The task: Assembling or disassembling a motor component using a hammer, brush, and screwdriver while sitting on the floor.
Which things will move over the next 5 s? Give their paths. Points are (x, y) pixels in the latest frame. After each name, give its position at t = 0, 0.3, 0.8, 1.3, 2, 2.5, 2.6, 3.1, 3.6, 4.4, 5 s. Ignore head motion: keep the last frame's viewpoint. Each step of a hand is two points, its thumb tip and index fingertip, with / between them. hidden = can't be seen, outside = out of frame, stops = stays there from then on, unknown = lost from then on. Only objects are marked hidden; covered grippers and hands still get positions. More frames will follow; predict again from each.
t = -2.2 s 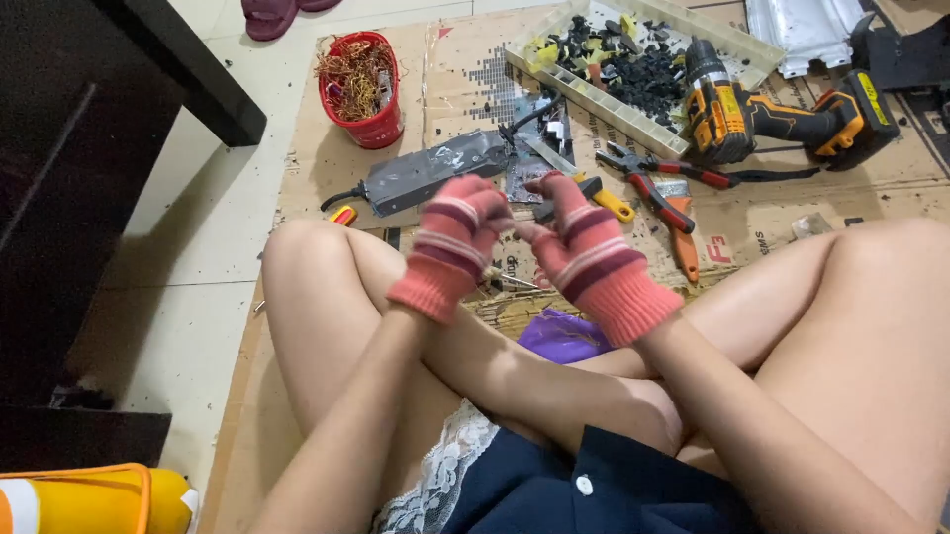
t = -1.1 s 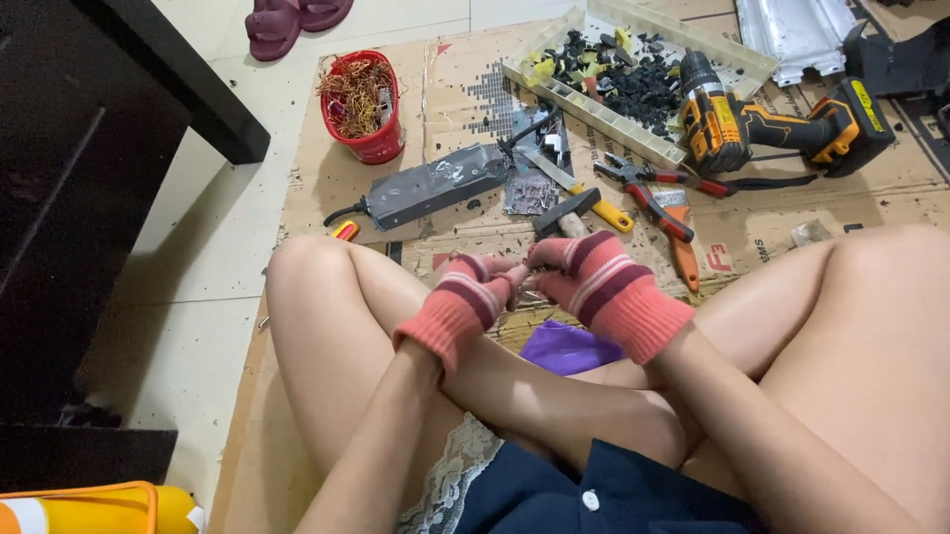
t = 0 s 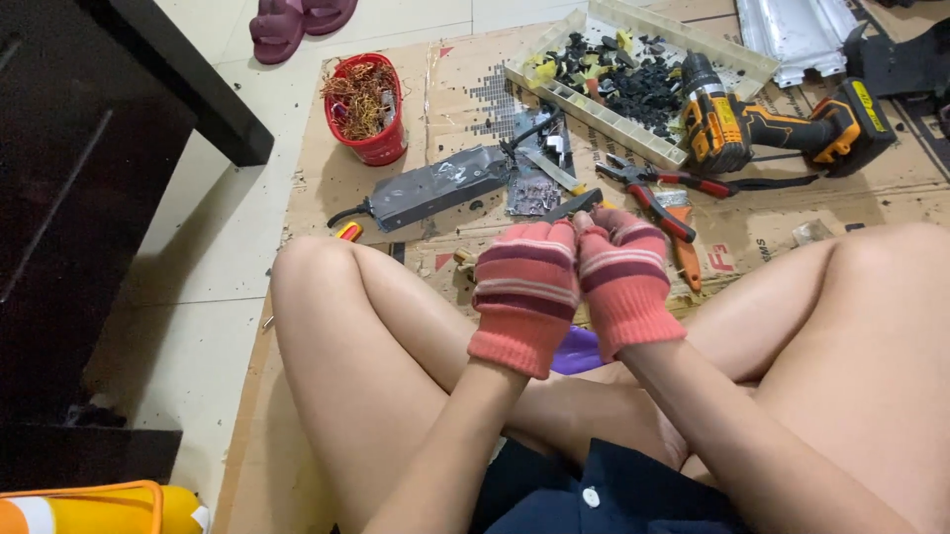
small copper wire coil component: (576, 218) (567, 224) (532, 253) (536, 225) (540, 246) (537, 247) (543, 237) (545, 229) (551, 230) (533, 230) (541, 244)
left hand: (561, 245)/(567, 240) (544, 253)/(548, 246) (532, 264)/(538, 254) (517, 216)/(509, 221) (542, 267)/(546, 251) (529, 251)/(525, 242) (530, 235)/(526, 246) (542, 228)/(534, 245) (538, 236)/(538, 234) (521, 212)/(518, 211) (431, 214)/(438, 207)
right hand: (577, 213)/(581, 214) (577, 208)/(572, 213) (543, 263)/(546, 253) (567, 241)/(542, 243) (559, 255)/(550, 251) (547, 247)/(543, 255) (552, 241)/(546, 255) (561, 233)/(546, 255) (559, 225)/(546, 228) (548, 238)/(541, 238) (555, 249)/(550, 256)

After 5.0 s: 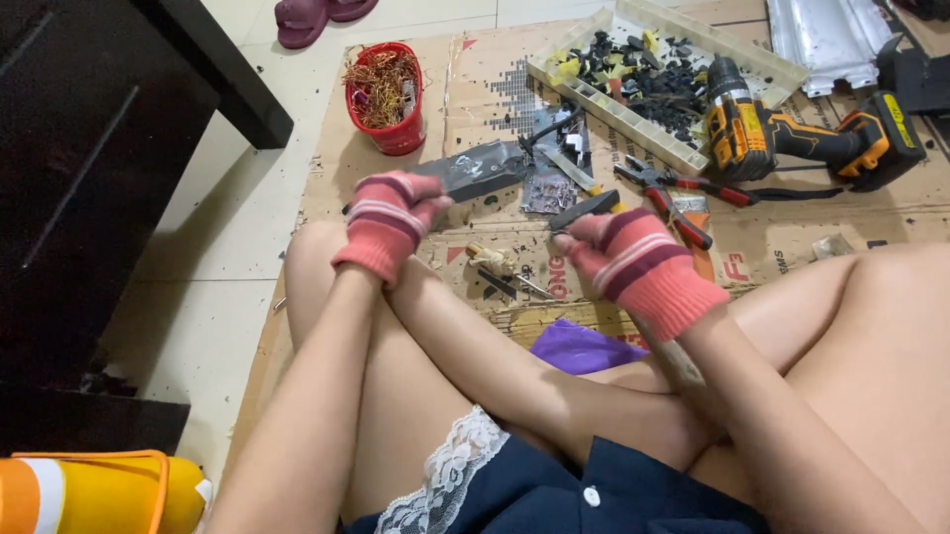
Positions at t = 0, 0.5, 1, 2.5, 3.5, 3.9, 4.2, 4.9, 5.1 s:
small copper wire coil component: (555, 240) (513, 219) hidden (542, 243) (551, 224) (567, 209) (566, 206) (568, 219) (574, 202)
left hand: (445, 206)/(453, 199) (505, 206)/(511, 207) (402, 122)/(418, 115) (546, 252)/(548, 248) (560, 248)/(574, 230) (548, 239)/(567, 218) (547, 231)/(567, 212) (543, 228)/(559, 221) (565, 220)/(565, 213)
right hand: (570, 246)/(563, 253) (598, 266)/(600, 204) (584, 240)/(587, 235) (558, 275)/(547, 247) (552, 226)/(566, 225) (571, 215)/(576, 203) (576, 211)/(572, 209) (577, 231)/(564, 228) (585, 194)/(574, 193)

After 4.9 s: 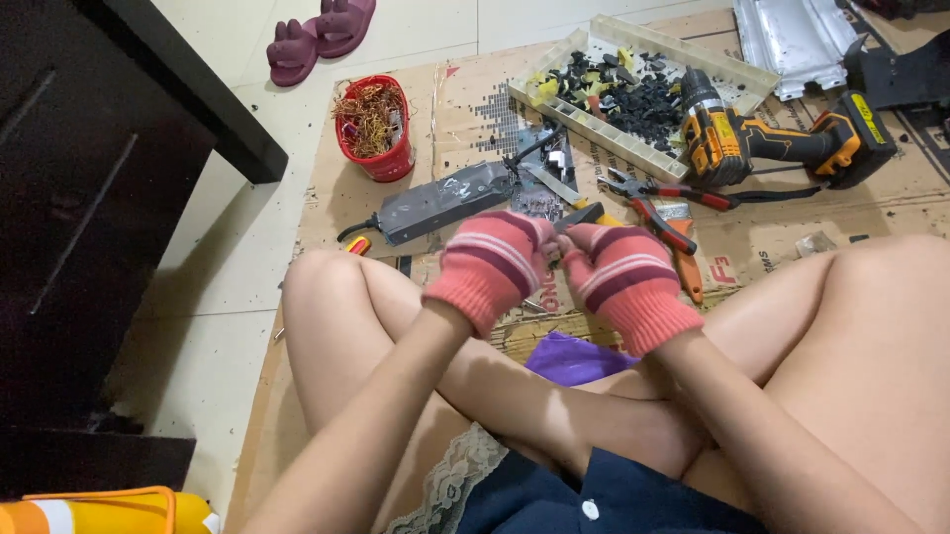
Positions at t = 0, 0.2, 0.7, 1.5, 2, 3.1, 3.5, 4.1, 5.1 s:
small copper wire coil component: (560, 239) (565, 223) (542, 233) (549, 248) (543, 263) (557, 237) (565, 231) (544, 249) (520, 249)
left hand: (536, 249)/(552, 242) (557, 240)/(557, 233) (524, 224)/(534, 222) (547, 273)/(546, 270) (532, 270)/(549, 243) (542, 260)/(555, 252) (549, 271)/(565, 262) (528, 272)/(548, 265) (515, 253)/(514, 237)
right hand: (569, 251)/(557, 248) (574, 215)/(564, 214) (561, 242)/(552, 242) (565, 259)/(563, 258) (560, 269)/(557, 265) (567, 247)/(562, 243) (575, 243)/(569, 238) (561, 244)/(541, 250) (549, 246)/(557, 234)

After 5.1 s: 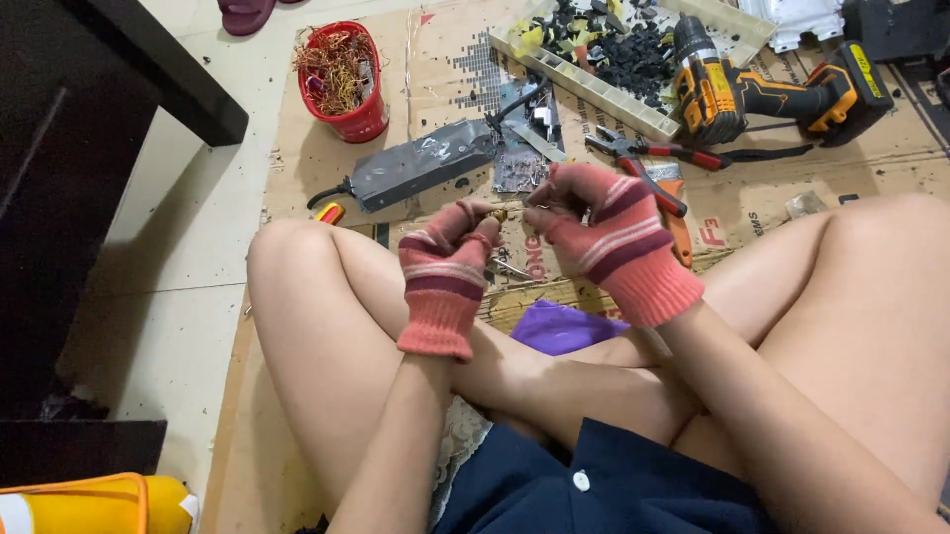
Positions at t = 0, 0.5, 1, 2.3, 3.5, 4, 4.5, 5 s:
small copper wire coil component: (499, 217) (507, 216) (466, 207) (469, 191) (572, 162) (552, 155) (577, 144) (571, 169)
left hand: (493, 221)/(492, 204) (498, 220)/(504, 210) (459, 209)/(444, 204) (464, 182)/(458, 186) (556, 136)/(572, 147) (548, 164)/(544, 166) (566, 165)/(572, 174) (576, 188)/(581, 175)
right hand: (528, 214)/(536, 200) (542, 202)/(544, 203) (502, 231)/(493, 229) (522, 210)/(506, 204) (610, 168)/(586, 170) (573, 154)/(550, 164) (595, 113)/(580, 132) (580, 148)/(573, 168)

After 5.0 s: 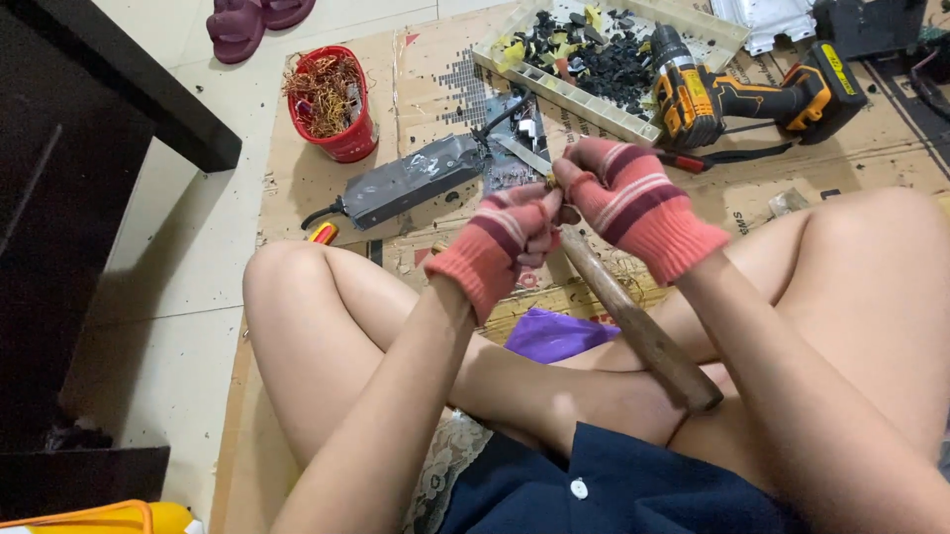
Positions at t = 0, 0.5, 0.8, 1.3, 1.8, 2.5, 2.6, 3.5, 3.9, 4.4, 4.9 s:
small copper wire coil component: (552, 181) (538, 181) (541, 193) (544, 186) (531, 201) (557, 184) (554, 181) (531, 201) (545, 204) (528, 198) (531, 196)
left hand: (558, 199)/(563, 186) (495, 189)/(531, 176) (532, 191)/(537, 193) (558, 220)/(555, 209) (516, 203)/(529, 188) (557, 223)/(556, 223) (523, 218)/(527, 215) (518, 204)/(523, 199) (534, 219)/(552, 215) (540, 204)/(538, 205) (544, 203)/(542, 206)
right hand: (558, 161)/(553, 180) (560, 184)/(554, 204) (551, 172)/(548, 187) (552, 173)/(550, 197) (547, 203)/(538, 223) (575, 167)/(555, 179) (577, 187)/(555, 191) (546, 204)/(543, 203) (552, 214)/(542, 214) (631, 247)/(715, 191) (626, 244)/(682, 202)

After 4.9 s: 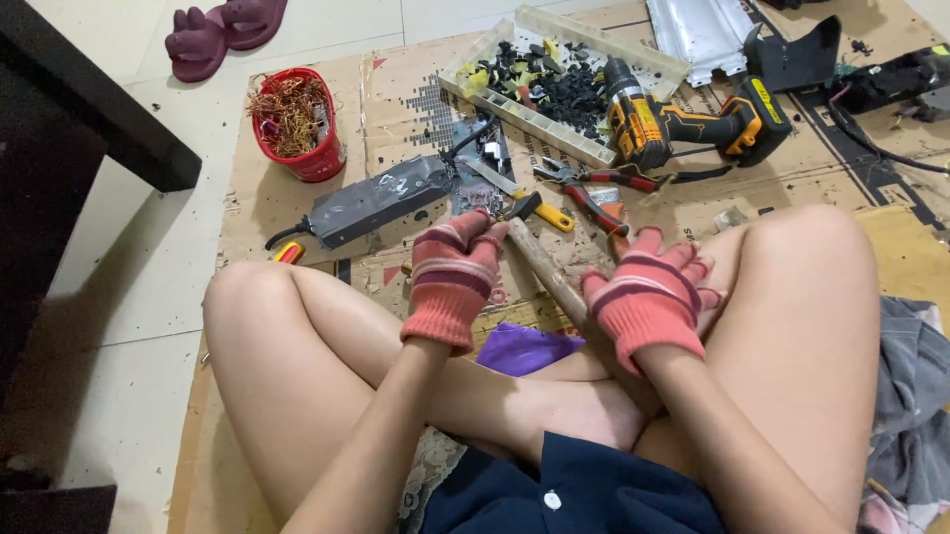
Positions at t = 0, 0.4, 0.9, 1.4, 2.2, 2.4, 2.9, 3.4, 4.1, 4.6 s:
small copper wire coil component: (497, 220) (490, 205) (498, 218) (477, 210) (457, 183) (469, 193) (498, 208) (501, 206) (472, 190) (459, 185)
left hand: (510, 226)/(508, 230) (495, 203)/(492, 197) (497, 227)/(495, 216) (476, 213)/(477, 206) (435, 180)/(448, 186) (454, 184)/(463, 187) (503, 221)/(502, 217) (490, 216)/(497, 206) (454, 178)/(476, 195) (461, 192)/(462, 181)
right hand: (589, 265)/(638, 225) (530, 226)/(523, 194) (532, 189)/(535, 194) (505, 184)/(518, 193) (493, 239)/(500, 184) (475, 224)/(472, 201) (513, 200)/(518, 205) (515, 180)/(517, 185) (508, 184)/(501, 193) (489, 189)/(490, 196)

